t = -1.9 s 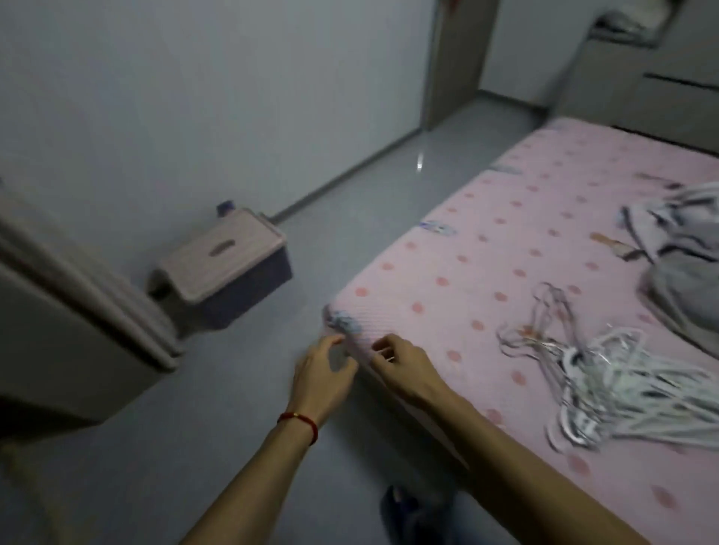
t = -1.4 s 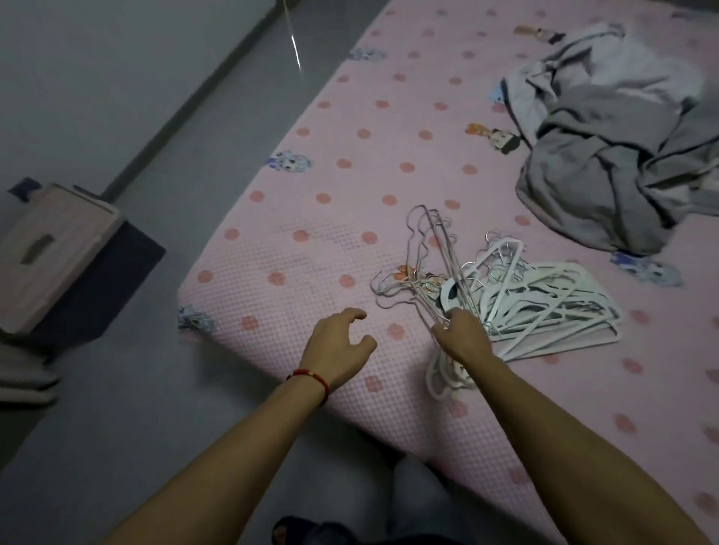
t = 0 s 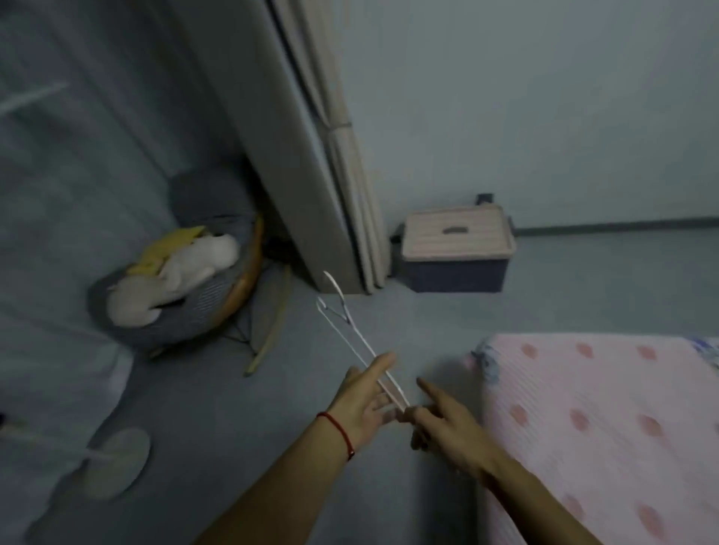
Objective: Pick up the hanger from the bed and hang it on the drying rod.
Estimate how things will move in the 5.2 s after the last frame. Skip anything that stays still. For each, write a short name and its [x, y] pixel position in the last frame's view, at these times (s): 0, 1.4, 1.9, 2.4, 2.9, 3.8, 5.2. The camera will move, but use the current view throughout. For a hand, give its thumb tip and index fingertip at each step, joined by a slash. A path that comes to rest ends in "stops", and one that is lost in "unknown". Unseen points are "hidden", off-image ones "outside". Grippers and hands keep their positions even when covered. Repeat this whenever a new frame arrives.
thin metal wire hanger: [359, 348] outside outside outside outside outside hidden
left hand: [404, 352]/[379, 364] outside outside outside outside outside [229, 349]/[245, 330]
right hand: [405, 409]/[419, 372] outside outside outside outside outside [268, 368]/[286, 359]

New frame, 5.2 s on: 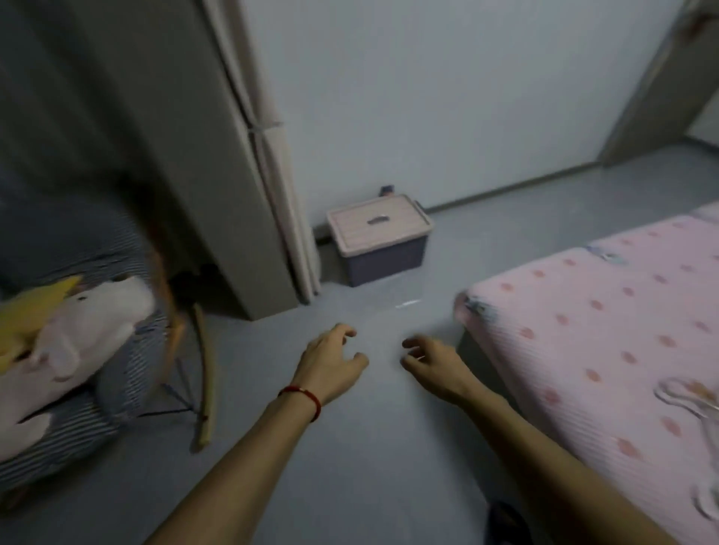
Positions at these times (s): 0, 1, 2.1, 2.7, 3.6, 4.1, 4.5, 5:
thin metal wire hanger: [448, 242] hidden [510, 311] outside outside outside outside outside
left hand: [362, 354]/[356, 332] [708, 397]/[690, 384] [450, 328]/[442, 352] outside unknown
right hand: [401, 359]/[402, 347] outside [493, 338]/[485, 365] outside outside outside outside outside

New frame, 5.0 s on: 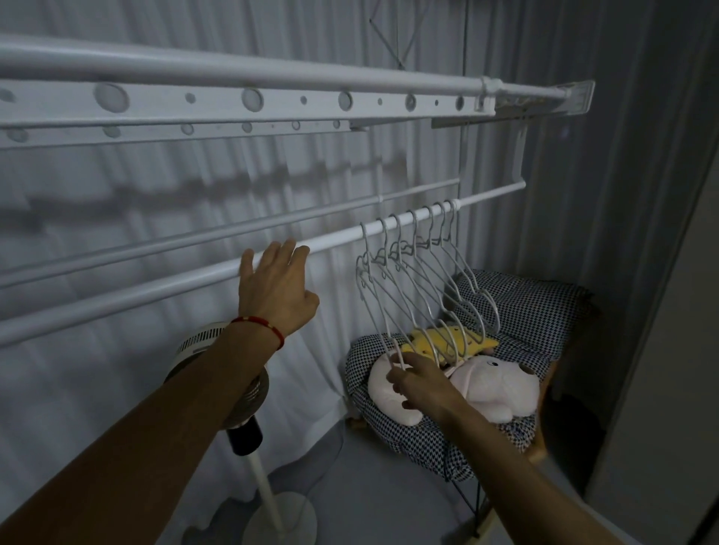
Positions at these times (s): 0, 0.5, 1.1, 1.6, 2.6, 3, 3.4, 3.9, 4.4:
left hand: [304, 293]/[301, 251] [303, 296]/[300, 254] [448, 412]/[456, 390] outside unknown
right hand: [392, 370]/[384, 367] [398, 392]/[393, 397] [492, 502]/[482, 492] outside unknown

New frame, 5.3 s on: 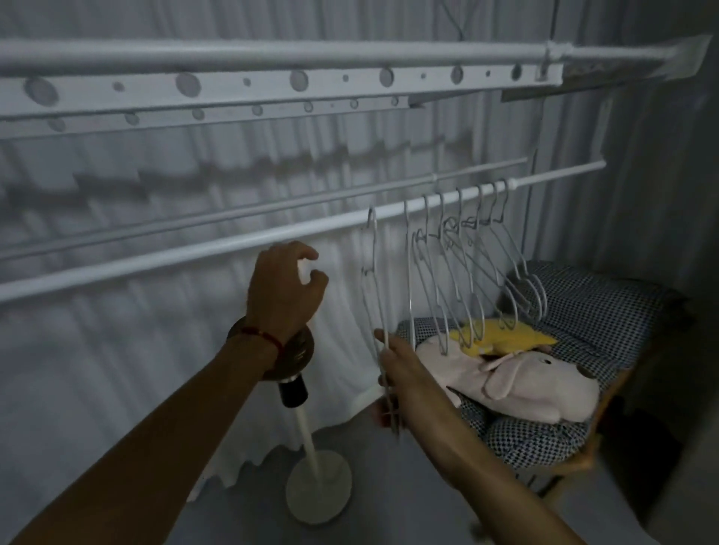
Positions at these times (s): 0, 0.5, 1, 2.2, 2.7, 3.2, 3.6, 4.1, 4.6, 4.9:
thin metal wire hanger: [379, 315] [379, 269] [385, 283] [387, 289] [392, 287] stops
left hand: [317, 271]/[314, 256] [317, 263]/[318, 224] [318, 265]/[322, 228] [318, 271]/[319, 226] [459, 380]/[474, 353] outside unknown
right hand: [386, 343]/[374, 324] [382, 270]/[383, 264] [377, 295]/[384, 290] [375, 366]/[394, 351] [480, 444]/[475, 428] outside unknown

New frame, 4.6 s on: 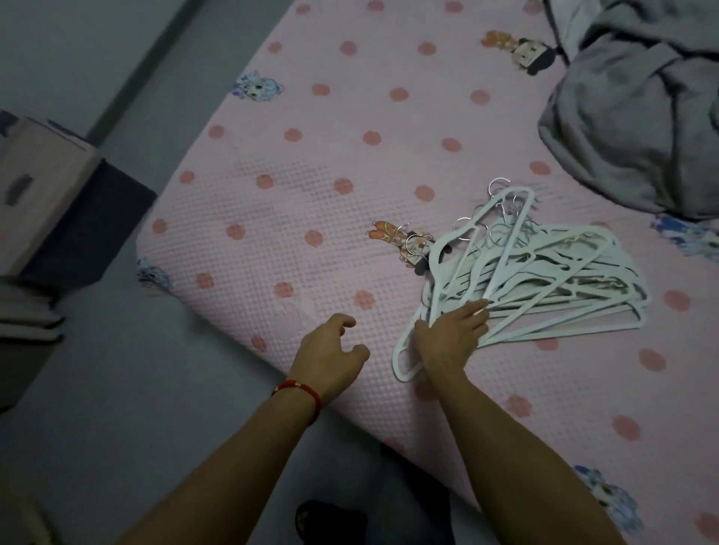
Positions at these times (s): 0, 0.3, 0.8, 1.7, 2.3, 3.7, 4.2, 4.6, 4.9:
white plastic hanger: [463, 267] [443, 269] [356, 286] hidden hidden hidden hidden hidden hidden
left hand: [363, 344]/[355, 319] [332, 334]/[328, 312] [283, 381]/[283, 363] unknown
right hand: [416, 319]/[487, 309] [409, 335]/[482, 308] [358, 351]/[406, 282] unknown

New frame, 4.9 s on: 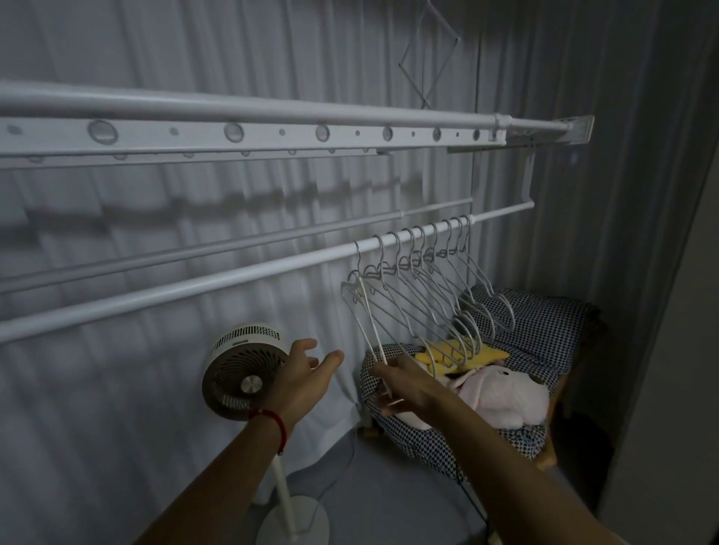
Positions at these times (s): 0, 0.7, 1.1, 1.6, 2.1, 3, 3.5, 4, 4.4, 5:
white plastic hanger: hidden hidden hidden hidden hidden hidden hidden hidden outside [394, 401]
left hand: [340, 349]/[319, 340] [420, 397]/[404, 381] outside unknown
right hand: [371, 364]/[379, 369] [458, 478]/[453, 476] outside unknown

